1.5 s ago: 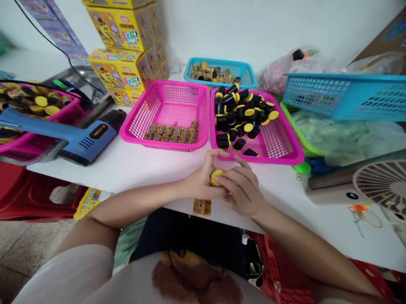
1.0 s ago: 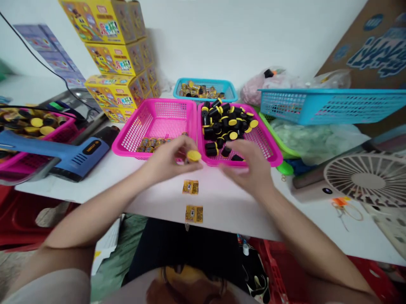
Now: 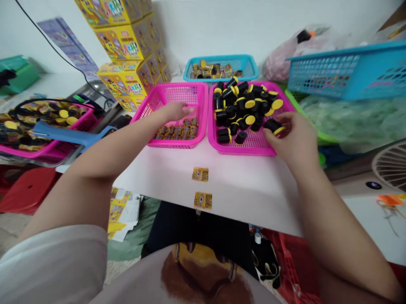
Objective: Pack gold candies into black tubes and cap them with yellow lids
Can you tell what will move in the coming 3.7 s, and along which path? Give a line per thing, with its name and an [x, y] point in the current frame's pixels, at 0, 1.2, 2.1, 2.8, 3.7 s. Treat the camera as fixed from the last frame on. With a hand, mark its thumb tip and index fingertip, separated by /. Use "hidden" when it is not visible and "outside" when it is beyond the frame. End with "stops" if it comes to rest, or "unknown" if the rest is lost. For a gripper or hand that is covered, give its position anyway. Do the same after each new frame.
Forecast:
black tube with yellow lid: [274, 127] [250, 130] [230, 156] [225, 156] [209, 164]
gold printed sleeve: [203, 201] [214, 134] [218, 162] [216, 162] [210, 170]
left hand: [192, 111]/[187, 112] [224, 134]/[219, 128] [219, 160]/[231, 145] [223, 168]/[222, 157] [229, 180]/[227, 152]
right hand: [264, 131]/[272, 120] [248, 141]/[251, 123] [234, 166]/[231, 144] [227, 165]/[226, 151] [211, 182]/[210, 165]

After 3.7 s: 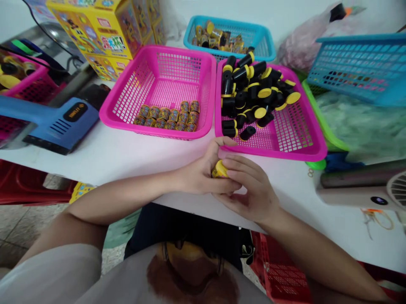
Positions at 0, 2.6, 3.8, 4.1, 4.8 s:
black tube with yellow lid: [220, 170] [176, 106] stops
black tube with yellow lid: hidden [277, 139] [261, 160] [262, 160] [248, 164]
gold printed sleeve: hidden [187, 207] [228, 164] [226, 164] [224, 163]
left hand: [245, 194]/[240, 154] [178, 216]/[183, 207] [230, 171]/[236, 133] [236, 177]/[234, 129] [237, 177]/[232, 133]
right hand: [216, 189]/[224, 173] [265, 136]/[280, 127] [258, 159]/[269, 158] [252, 163]/[268, 167] [235, 171]/[241, 152]

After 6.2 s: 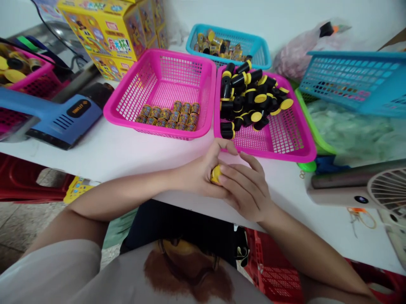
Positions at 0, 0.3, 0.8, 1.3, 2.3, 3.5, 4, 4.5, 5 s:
black tube with yellow lid: [216, 175] [222, 162] [191, 84] [166, 102] [169, 103] stops
black tube with yellow lid: hidden hidden hidden [247, 123] [266, 139] [245, 157] [231, 160] [231, 157] [223, 164]
gold printed sleeve: [212, 177] [219, 165] [189, 87] hidden hidden hidden hidden hidden hidden
gold printed sleeve: [197, 170] [197, 170] [197, 170] [197, 170] [206, 196] [223, 158] [217, 160] [219, 158] [217, 168]
left hand: [233, 196]/[235, 162] [237, 180]/[221, 147] [197, 106]/[195, 87] [183, 106]/[175, 98] [211, 196]/[225, 197] [231, 174]/[232, 122] [234, 174]/[229, 118] [238, 172]/[225, 118] [237, 183]/[235, 148]
right hand: [225, 191]/[214, 185] [221, 174]/[228, 160] [231, 122]/[233, 112] [240, 131]/[239, 120] [254, 147]/[267, 129] [242, 164]/[244, 149] [232, 171]/[236, 153] [232, 166]/[238, 155] [214, 178]/[223, 159]

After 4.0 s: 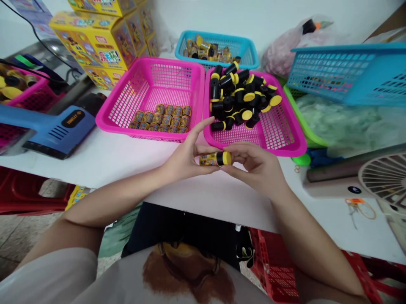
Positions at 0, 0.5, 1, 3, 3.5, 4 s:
black tube with yellow lid: [218, 159] [218, 156] [211, 163] [152, 108] stops
gold printed sleeve: [208, 160] [210, 158] [208, 168] hidden hidden hidden
left hand: [224, 172]/[216, 118] [226, 170]/[212, 119] [227, 182]/[224, 147] unknown
right hand: [222, 170]/[224, 152] [222, 164]/[225, 153] [206, 178]/[209, 158] [282, 215]/[275, 206] outside outside

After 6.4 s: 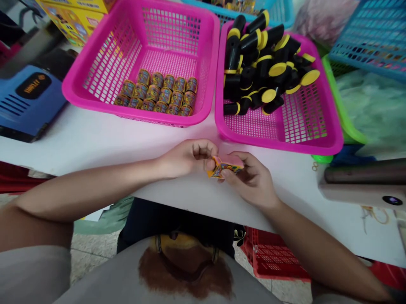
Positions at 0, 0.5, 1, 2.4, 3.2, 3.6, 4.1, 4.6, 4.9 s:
black tube with yellow lid: [232, 109] [232, 109] [232, 109] [232, 109] [232, 109] [230, 109] [284, 121] [274, 151] [255, 163]
stack of gold printed sleeves: [226, 165] [226, 164] [232, 155] [236, 186] [204, 162] stops
gold printed sleeve: hidden hidden hidden hidden [192, 148] [195, 155] [201, 166] [220, 146] [220, 159]
left hand: [228, 169]/[213, 159] [228, 165]/[215, 154] [228, 156]/[215, 148] [236, 161]/[227, 155] [198, 154]/[198, 150] [197, 166]/[205, 155] [191, 166]/[212, 161] [226, 157]/[237, 122] [224, 171]/[240, 118]
right hand: [221, 172]/[225, 160] [223, 168]/[230, 158] [228, 154]/[231, 150] [236, 202]/[237, 177] [247, 169]/[244, 174] [236, 117]/[225, 106] [267, 134]/[282, 101] [263, 163]/[277, 143] [254, 169]/[257, 147]

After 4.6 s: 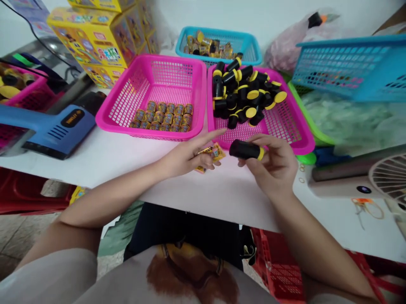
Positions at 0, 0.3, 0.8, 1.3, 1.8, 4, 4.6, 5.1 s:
black tube with yellow lid: [246, 150] [233, 159] [211, 167] [210, 154] [207, 166] [142, 106] stops
black tube with yellow lid: hidden hidden hidden hidden hidden [279, 122] [271, 129] [271, 136]
gold printed sleeve: [214, 153] [214, 162] [207, 167] [208, 157] [206, 168] hidden hidden hidden
gold printed sleeve: hidden hidden hidden hidden hidden hidden [198, 158] [226, 150]
left hand: [218, 160]/[225, 134] [217, 171]/[226, 131] [219, 179]/[226, 128] [225, 169]/[215, 119] [226, 180]/[220, 147] [200, 166]/[206, 170] [191, 169]/[209, 163] [223, 153]/[232, 131]
right hand: [244, 161]/[252, 146] [238, 166]/[238, 150] [218, 180]/[218, 159] [208, 175]/[214, 148] [207, 178]/[209, 161] [262, 132]/[277, 109] [257, 139]/[273, 117] [267, 143]/[284, 130]

